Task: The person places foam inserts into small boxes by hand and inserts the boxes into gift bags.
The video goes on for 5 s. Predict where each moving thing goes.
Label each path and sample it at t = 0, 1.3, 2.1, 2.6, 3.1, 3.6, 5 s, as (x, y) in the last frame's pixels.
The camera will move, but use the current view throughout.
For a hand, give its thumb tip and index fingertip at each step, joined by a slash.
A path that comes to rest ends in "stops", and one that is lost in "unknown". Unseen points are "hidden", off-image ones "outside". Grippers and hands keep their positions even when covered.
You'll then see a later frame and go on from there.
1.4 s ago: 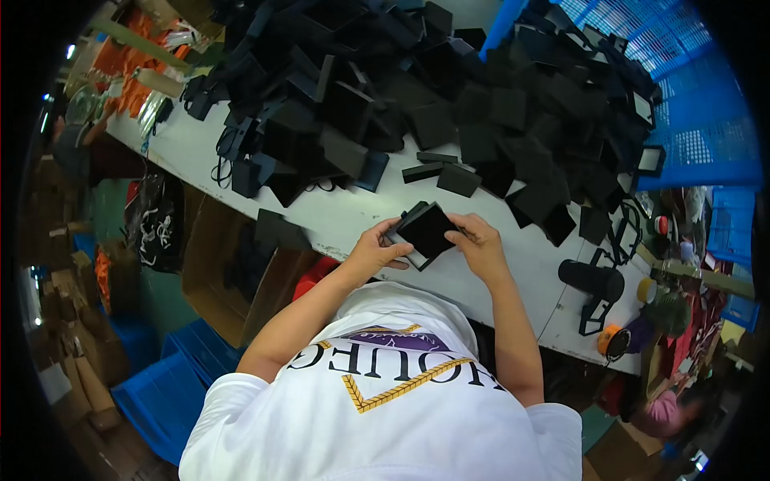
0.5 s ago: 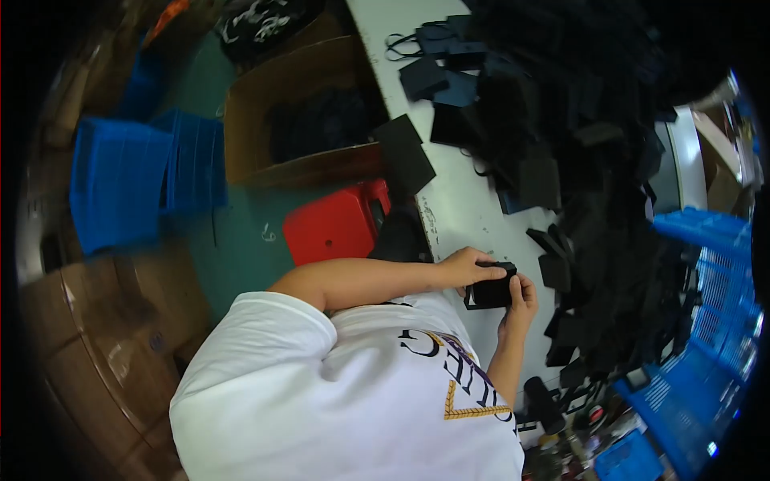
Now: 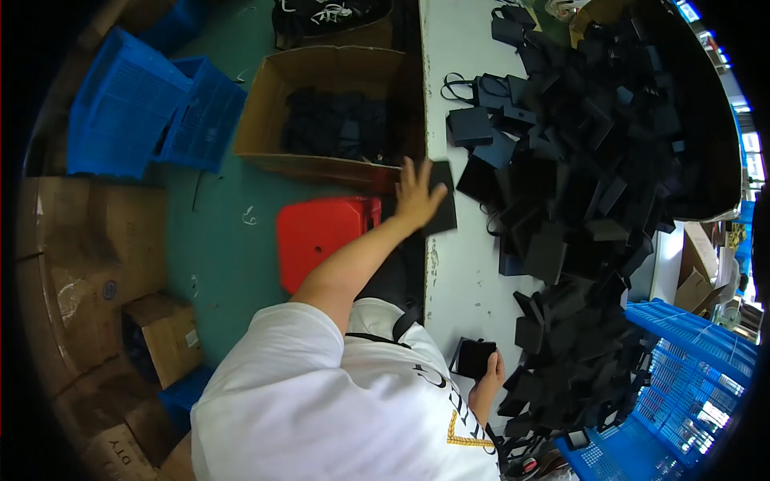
small navy box tray: (472, 358) (511, 343) (482, 372) stops
black foam insert: (475, 358) (510, 345) (483, 373) stops
long black foam sheet: (439, 197) hidden (475, 309) stops
black foam insert: hidden hidden (490, 246) (530, 288) (564, 355) (562, 357) (540, 407)
left hand: (444, 189)/(425, 160) (521, 334)/(525, 313) (505, 232)/(490, 212) (538, 276)/(537, 274) (578, 344)/(578, 341) (574, 349)/(572, 346) (622, 372)/(633, 371)
right hand: (494, 355)/(494, 347) (522, 352)/(525, 353) (493, 376)/(502, 379) (561, 349)/(578, 345) (570, 356)/(585, 354) (577, 396)/(580, 388) (541, 424)/(540, 419)

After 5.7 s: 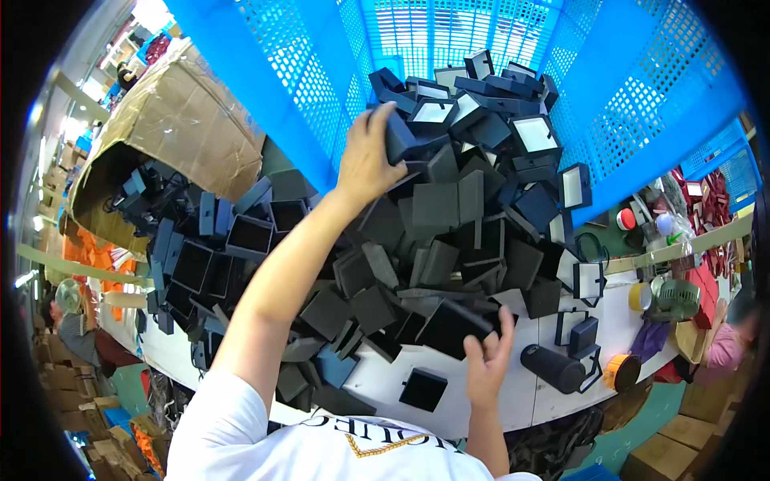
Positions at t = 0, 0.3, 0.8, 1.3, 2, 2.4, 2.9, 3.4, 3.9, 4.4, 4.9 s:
black foam insert: (455, 329) (424, 289) (360, 381) (415, 377) (408, 378) stops
small navy box tray: (397, 135) (357, 319) (346, 385) (410, 379) stops
black foam insert: hidden hidden hidden hidden (320, 318) (330, 347) (434, 338) (464, 292) (384, 335) (432, 384) (465, 384)
small navy box tray: hidden hidden hidden hidden hidden hidden hidden (449, 141) (377, 338) (432, 384) (465, 384)
left hand: (398, 157)/(393, 103) (334, 355)/(355, 258) (344, 409)/(323, 357) (247, 384)/(233, 372) (258, 336)/(231, 310) (289, 310)/(310, 301) (372, 209)/(368, 175) (432, 169)/(451, 165) (363, 373)/(377, 366) (359, 431)/(374, 424) (311, 374)/(284, 342)
right hand: (469, 339)/(492, 311) (432, 328)/(469, 293) (363, 387)/(377, 380) (424, 376)/(423, 360) (342, 304)/(343, 287) (357, 344)/(358, 321) (450, 356)/(460, 326) (475, 308)/(493, 281) (416, 331)/(411, 308) (446, 371)/(449, 362) (401, 381)/(405, 361)

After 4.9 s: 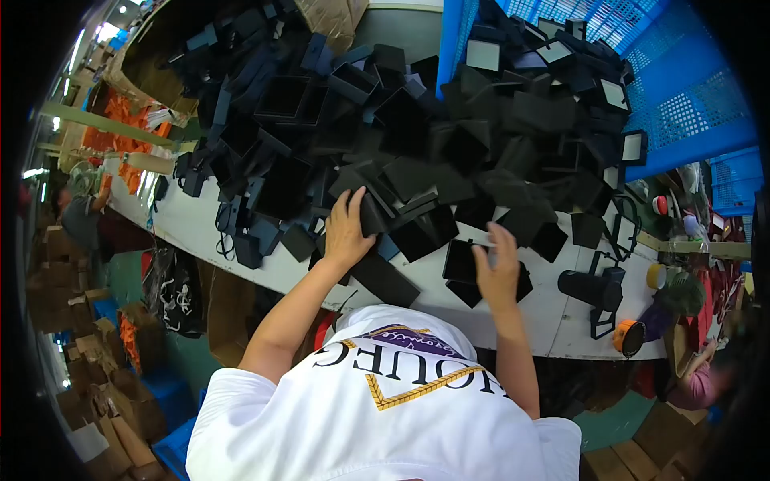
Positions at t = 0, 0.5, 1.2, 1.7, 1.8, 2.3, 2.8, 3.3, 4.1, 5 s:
black foam insert: hidden (429, 218) (554, 246) (532, 219) (532, 217) (583, 155) (518, 207) (479, 246) (466, 261) (466, 261)
small navy box tray: hidden hidden hidden (532, 68) (533, 68) (550, 120) (526, 204) (482, 247) (466, 261) (466, 261)
navy box tray with white interior: hidden hidden hidden hidden hidden hidden (621, 314) (621, 314) (427, 316) (351, 317)
left hand: (371, 235)/(360, 188) (422, 234)/(418, 189) (493, 157)/(496, 129) (525, 81)/(531, 54) (523, 78)/(533, 57) (538, 119)/(537, 85) (527, 233)/(526, 161) (501, 244)/(497, 221) (410, 319)/(419, 261) (344, 300)/(356, 284)
right hand: (478, 248)/(491, 224) (434, 222)/(443, 184) (575, 247)/(572, 235) (550, 217)/(562, 207) (551, 215)/(564, 204) (595, 170)/(621, 169) (545, 217)/(560, 211) (527, 275)/(534, 270) (431, 338)/(426, 333) (427, 295)/(417, 283)

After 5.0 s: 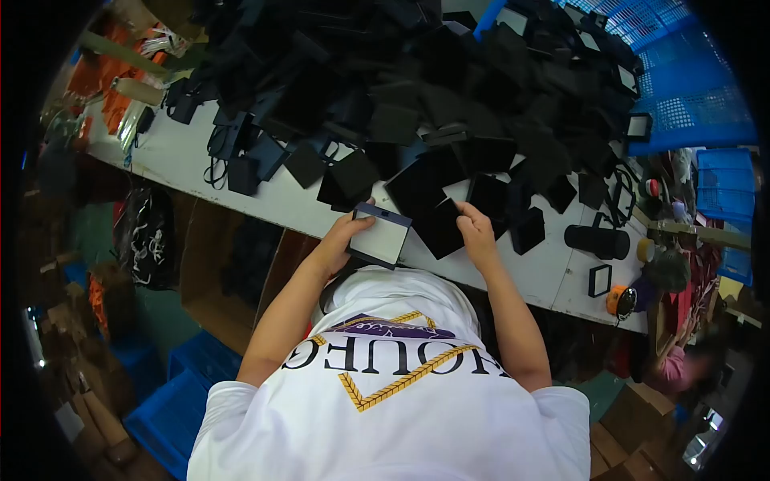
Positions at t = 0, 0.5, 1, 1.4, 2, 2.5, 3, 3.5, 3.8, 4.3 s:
navy box tray with white interior: (380, 234) (425, 224) (443, 216) (465, 257) (477, 252) (526, 225) hidden hidden hidden hidden
black foam insert: (440, 228) (464, 217) (491, 193) (463, 254) (470, 257) (526, 225) hidden hidden hidden hidden
navy box tray with white interior: (599, 280) (599, 280) (599, 280) (599, 280) (599, 280) (599, 280) (501, 255) (434, 250) (430, 246) (439, 243)
black foam insert: hidden hidden hidden hidden hidden hidden hidden (504, 215) (481, 224) (452, 248)
left hand: (371, 217)/(379, 205) (421, 205)/(436, 191) (445, 202)/(440, 199) (455, 233)/(462, 225) (479, 244)/(495, 215) (486, 186)/(492, 178) (527, 242)/(516, 225) (461, 257)/(469, 242) (433, 206)/(456, 222) (455, 237)/(459, 224)
right hand: (459, 220)/(446, 208) (476, 215)/(476, 198) (504, 204)/(518, 184) (476, 247)/(469, 229) (485, 241)/(488, 236) (591, 286)/(601, 285) (531, 292)/(533, 278) (519, 214)/(521, 196) (495, 231)/(501, 208) (469, 231)/(475, 217)

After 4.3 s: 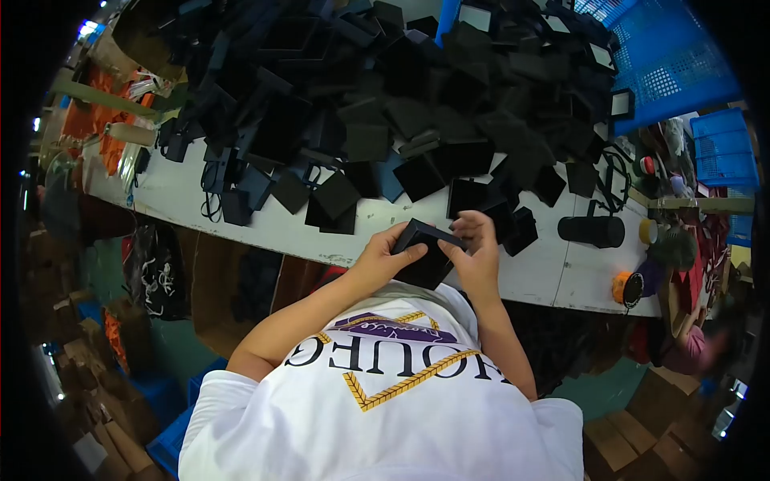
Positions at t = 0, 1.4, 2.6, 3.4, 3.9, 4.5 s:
small navy box tray: hidden (376, 152) hidden (625, 167) (575, 155) (569, 147)
black foam insert: hidden (478, 152) (644, 195) (628, 193) (622, 175) (582, 160)
left hand: (425, 248)/(431, 234) (340, 157)/(372, 150) (489, 151)/(500, 135) (633, 201)/(621, 166) (585, 170)/(560, 113) (552, 142)/(545, 109)
right hand: (442, 240)/(447, 225) (486, 147)/(487, 147) (648, 206)/(650, 203) (640, 202)/(635, 199) (623, 193)/(627, 183) (565, 191)/(583, 178)

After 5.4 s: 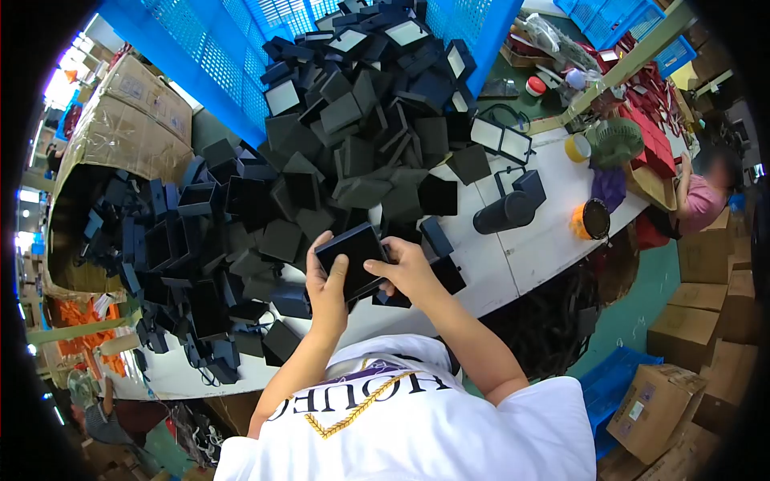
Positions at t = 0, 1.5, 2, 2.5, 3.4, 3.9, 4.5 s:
black foam inserts: hidden hidden (286, 311) (341, 337) (547, 207) (540, 144) (518, 161)
small navy gift bag: (528, 189) hidden hidden hidden (528, 188) (492, 113) (348, 203)
left hand: (346, 258)/(330, 235) (265, 306)/(239, 285) (281, 331)/(276, 325) (350, 353)/(318, 307) (530, 187)/(513, 165) (472, 117)/(468, 107) (335, 197)/(340, 188)
right hand: (365, 261)/(368, 255) (352, 309)/(347, 303) (303, 310)/(306, 291) (347, 349)/(340, 319) (556, 210)/(550, 203) (554, 140)/(540, 122) (511, 151)/(492, 139)

